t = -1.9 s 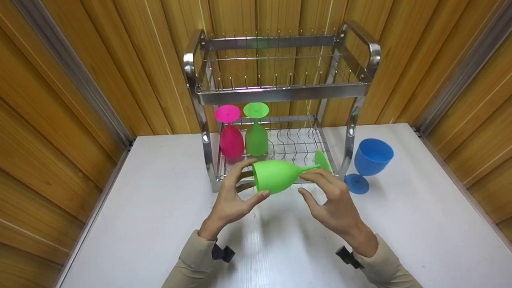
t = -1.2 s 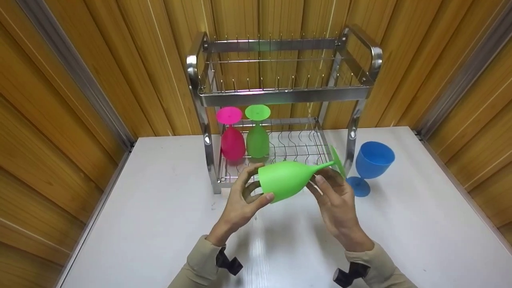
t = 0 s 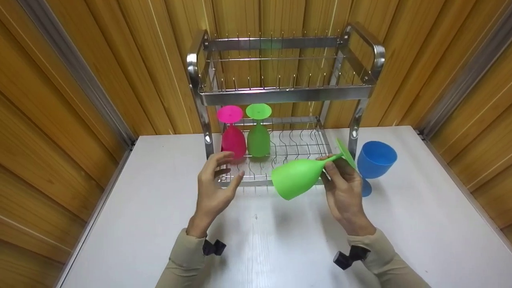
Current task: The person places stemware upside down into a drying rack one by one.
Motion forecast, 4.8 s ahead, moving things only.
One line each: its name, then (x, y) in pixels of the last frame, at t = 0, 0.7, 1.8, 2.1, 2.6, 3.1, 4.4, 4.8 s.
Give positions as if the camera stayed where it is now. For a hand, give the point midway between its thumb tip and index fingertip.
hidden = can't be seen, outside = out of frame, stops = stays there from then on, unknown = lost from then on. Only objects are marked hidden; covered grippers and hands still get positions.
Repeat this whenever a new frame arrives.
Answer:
green plastic goblet: (302, 176) (293, 147) (285, 138) stops
left hand: (243, 166) (217, 160) stops
right hand: (331, 162) (306, 130) (291, 123) (290, 123) (292, 123) (295, 124) (347, 176) (376, 184)

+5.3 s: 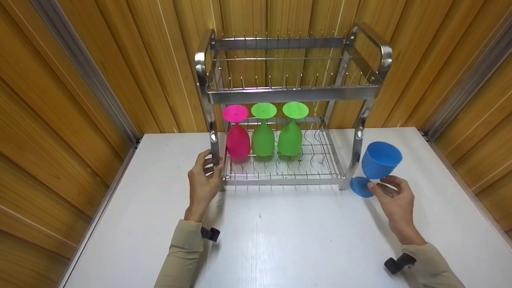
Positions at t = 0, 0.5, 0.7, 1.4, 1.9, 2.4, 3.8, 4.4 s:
blue plastic goblet: (378, 166) (378, 166) (378, 166) (384, 164) (386, 162) (372, 166) (306, 181) (297, 184)
left hand: (223, 160) (223, 160) (223, 160) (223, 160) (220, 156) (236, 160) (284, 186) (285, 188)
right hand: (383, 183) (377, 179) (376, 178) (380, 175) (383, 175) (383, 180) (330, 178) (323, 182)

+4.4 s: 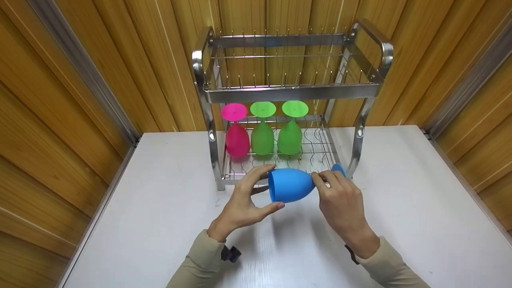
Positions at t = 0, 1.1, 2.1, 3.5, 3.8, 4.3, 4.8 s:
blue plastic goblet: (296, 184) (289, 171) (300, 180) (309, 165) (311, 156) (317, 142) (315, 138)
left hand: (285, 188) (272, 176) (282, 183) (233, 157) (220, 154) stops
right hand: (323, 182) (310, 182) (334, 175) (332, 153) (329, 142) (329, 128) (325, 123)

